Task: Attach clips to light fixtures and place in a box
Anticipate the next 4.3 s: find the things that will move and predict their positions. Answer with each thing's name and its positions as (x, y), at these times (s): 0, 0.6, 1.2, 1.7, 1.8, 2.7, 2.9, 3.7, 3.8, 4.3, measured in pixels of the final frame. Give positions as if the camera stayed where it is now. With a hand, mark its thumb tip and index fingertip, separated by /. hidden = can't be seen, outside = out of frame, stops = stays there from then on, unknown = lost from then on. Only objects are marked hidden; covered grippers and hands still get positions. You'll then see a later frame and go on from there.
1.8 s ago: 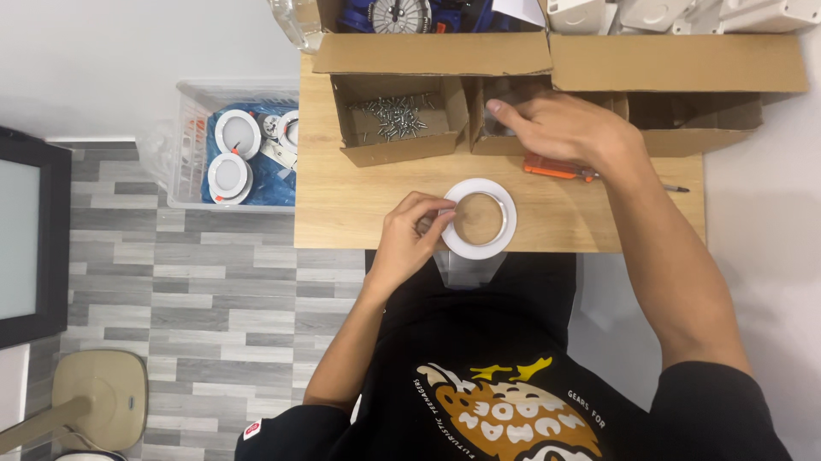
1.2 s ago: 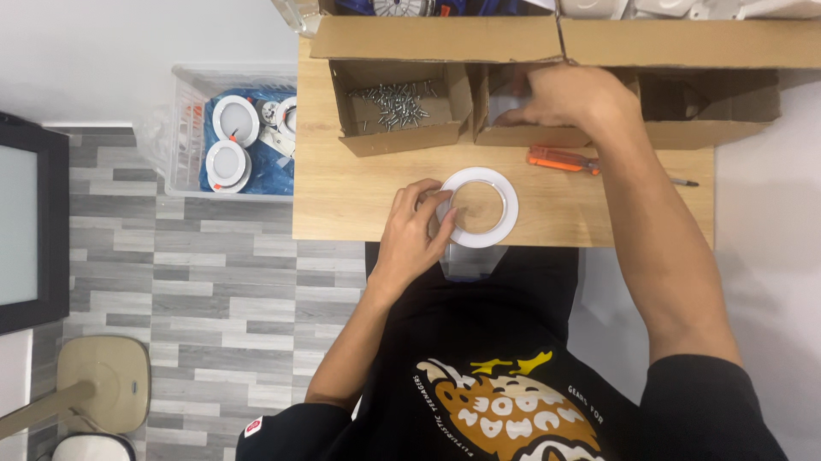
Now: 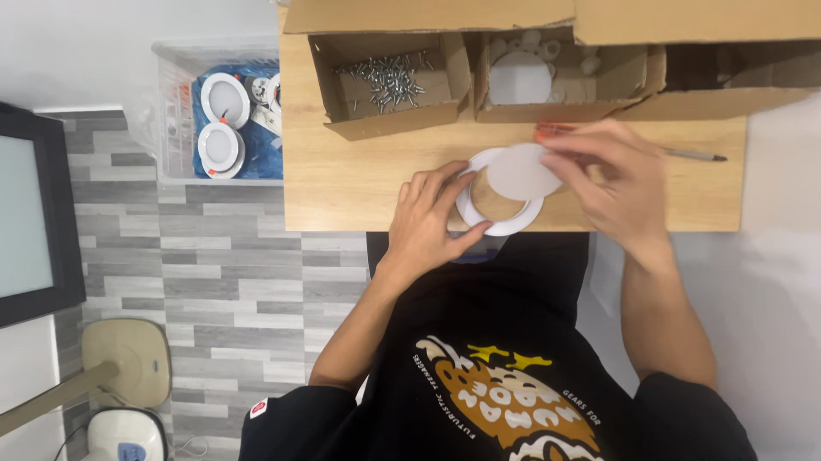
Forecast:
white diffuser disc: (523, 172) (500, 189) (501, 191) (500, 190) (499, 190) (500, 190) (499, 191) (498, 196) stops
left hand: (490, 224)/(473, 175) (487, 223)/(473, 174) (489, 223)/(474, 174) (488, 223)/(473, 174) (488, 223)/(473, 174) (489, 224)/(474, 174) (488, 224)/(474, 174) outside outside outside
right hand: (543, 154)/(548, 141) (516, 177)/(518, 161) (515, 176)/(518, 163) (514, 176)/(515, 163) (514, 176)/(516, 161) (494, 207)/(493, 180) (490, 210)/(491, 179) (513, 188)/(516, 178) stops

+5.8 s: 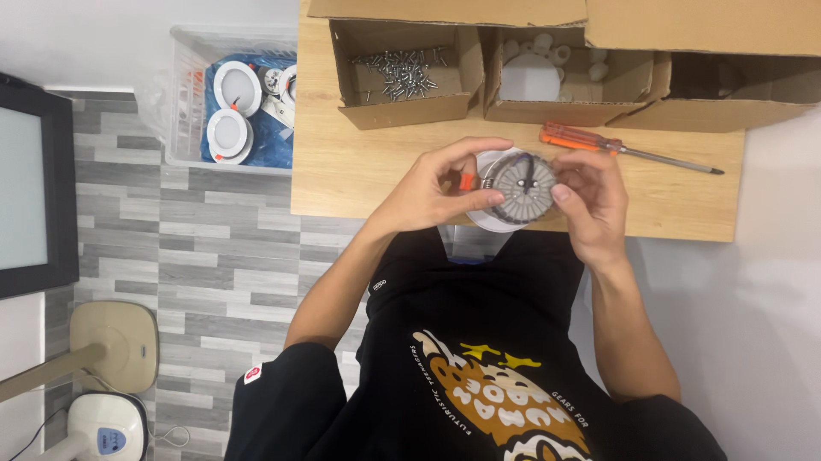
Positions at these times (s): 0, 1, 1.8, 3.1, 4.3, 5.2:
white plastic trim ring: (500, 192) (503, 188) (503, 187) (523, 187) (568, 227) (563, 231)
grey finned light housing with orange clips: (520, 187) (504, 188) (503, 187) (526, 188) (538, 227) (539, 233)
left hand: (500, 200)/(507, 144) (489, 197)/(491, 165) (486, 198)/(488, 165) (526, 214)/(542, 157) (565, 257)/(572, 196) (557, 263)/(559, 198)
right hand: (554, 182)/(555, 162) (517, 196)/(525, 162) (514, 196)/(522, 162) (514, 199)/(538, 176) (588, 276)/(592, 167) (596, 244)/(562, 158)

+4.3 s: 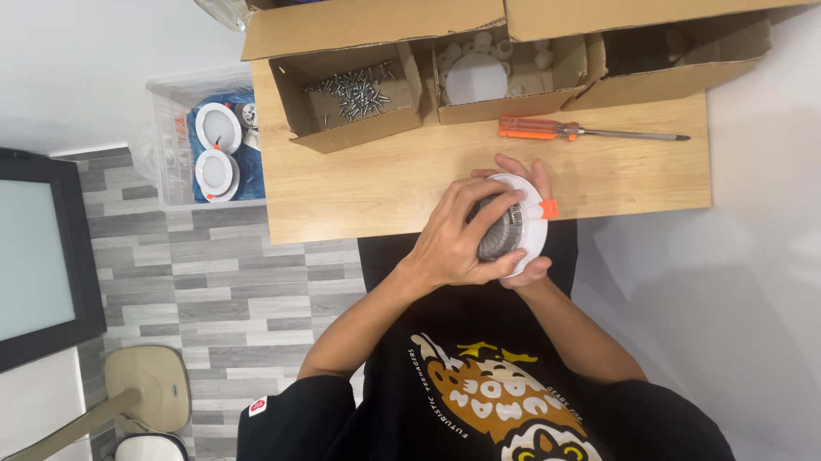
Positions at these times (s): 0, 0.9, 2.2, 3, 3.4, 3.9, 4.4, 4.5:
white plastic trim ring: (520, 225) (517, 228) (502, 208) (198, 190) (197, 127) (213, 128) stops
white diffuser disc: hidden hidden hidden (198, 190) (197, 127) (213, 128) stops
grey finned light housing with orange clips: (498, 227) (502, 232) (492, 209) hidden hidden hidden hidden hidden
left hand: (528, 253)/(523, 192) (524, 259)/(516, 195) (511, 269)/(499, 184) (171, 205)/(190, 171) (209, 132)/(218, 127) (230, 131)/(239, 128) (208, 81)/(220, 77) (150, 24)/(168, 13)
right hand: (552, 269)/(544, 159) (556, 235)/(514, 153) (553, 180)/(485, 144) (465, 206)/(467, 163) (456, 209)/(463, 173) (459, 208)/(467, 184) (441, 201)/(447, 184) (445, 197)/(449, 185)

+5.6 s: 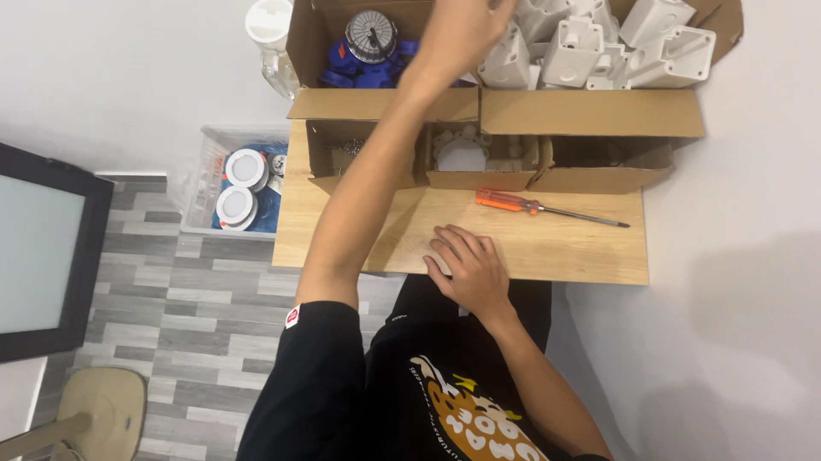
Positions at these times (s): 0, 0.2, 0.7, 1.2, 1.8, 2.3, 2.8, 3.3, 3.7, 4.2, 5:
white plastic trim ring: hidden hidden (405, 236) (419, 241) (420, 240) (437, 237) (438, 238) (435, 235) stops
white diffuser disc: (460, 158) (460, 158) (460, 158) (455, 155) (449, 153) (456, 150) (466, 153) (445, 235) (443, 240) stops
right hand: (428, 253)/(433, 244) (431, 260)/(430, 245) (451, 173)/(455, 162) (407, 139)/(441, 166) (430, 161)/(480, 172) (437, 162)/(482, 156) (485, 148)/(484, 149) (463, 226)/(462, 211) (458, 229)/(457, 218) (441, 246)/(441, 217) (439, 250)/(434, 237)

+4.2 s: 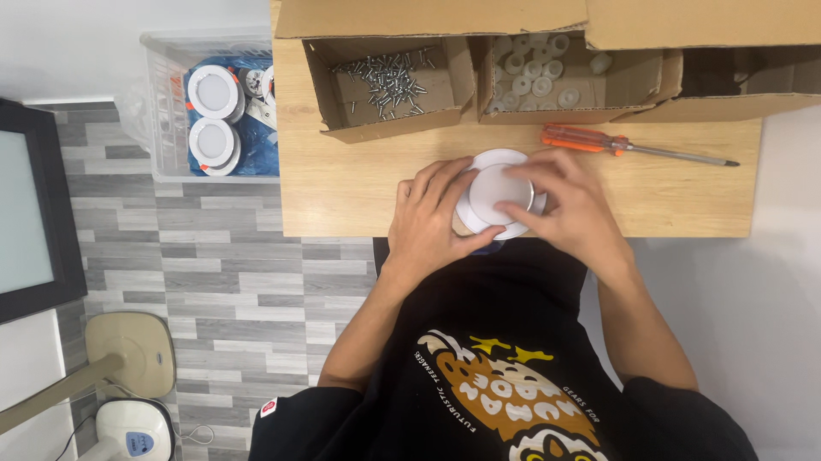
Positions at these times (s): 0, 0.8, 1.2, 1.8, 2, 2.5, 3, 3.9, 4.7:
white plastic trim ring: (500, 195) (497, 200) (503, 205) (502, 210) (500, 208) (490, 229) (503, 208) (503, 200) (509, 195)
grey finned light housing with orange clips: hidden hidden outside outside outside (515, 220) (502, 203) (502, 199) (512, 194)
left hand: (499, 226)/(477, 173) (491, 233)/(479, 169) outside outside outside (498, 252)/(537, 181) (500, 247)/(516, 168) (496, 234)/(511, 169) (492, 229)/(511, 169)
right hand: (503, 205)/(504, 169) (504, 214)/(499, 198) (525, 195)/(522, 186) (529, 196)/(525, 191) (530, 196)/(526, 191) (588, 226)/(584, 167) (519, 201)/(523, 170) stops

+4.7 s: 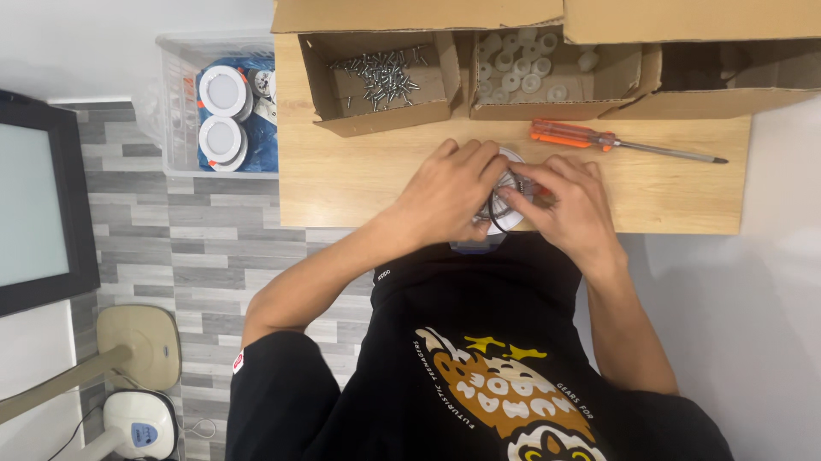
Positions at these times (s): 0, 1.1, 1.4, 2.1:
white plastic trim ring: (498, 191) (532, 230) (530, 251) (520, 246)
grey finned light housing with orange clips: (500, 190) (503, 231) (504, 249) (497, 245)
left hand: (482, 224)/(500, 166) (528, 259)/(517, 190) (526, 282)/(518, 209) (516, 285)/(510, 208)
right hand: (502, 195)/(508, 169) (552, 265)/(565, 176) (505, 315)/(550, 196) (517, 308)/(529, 181)

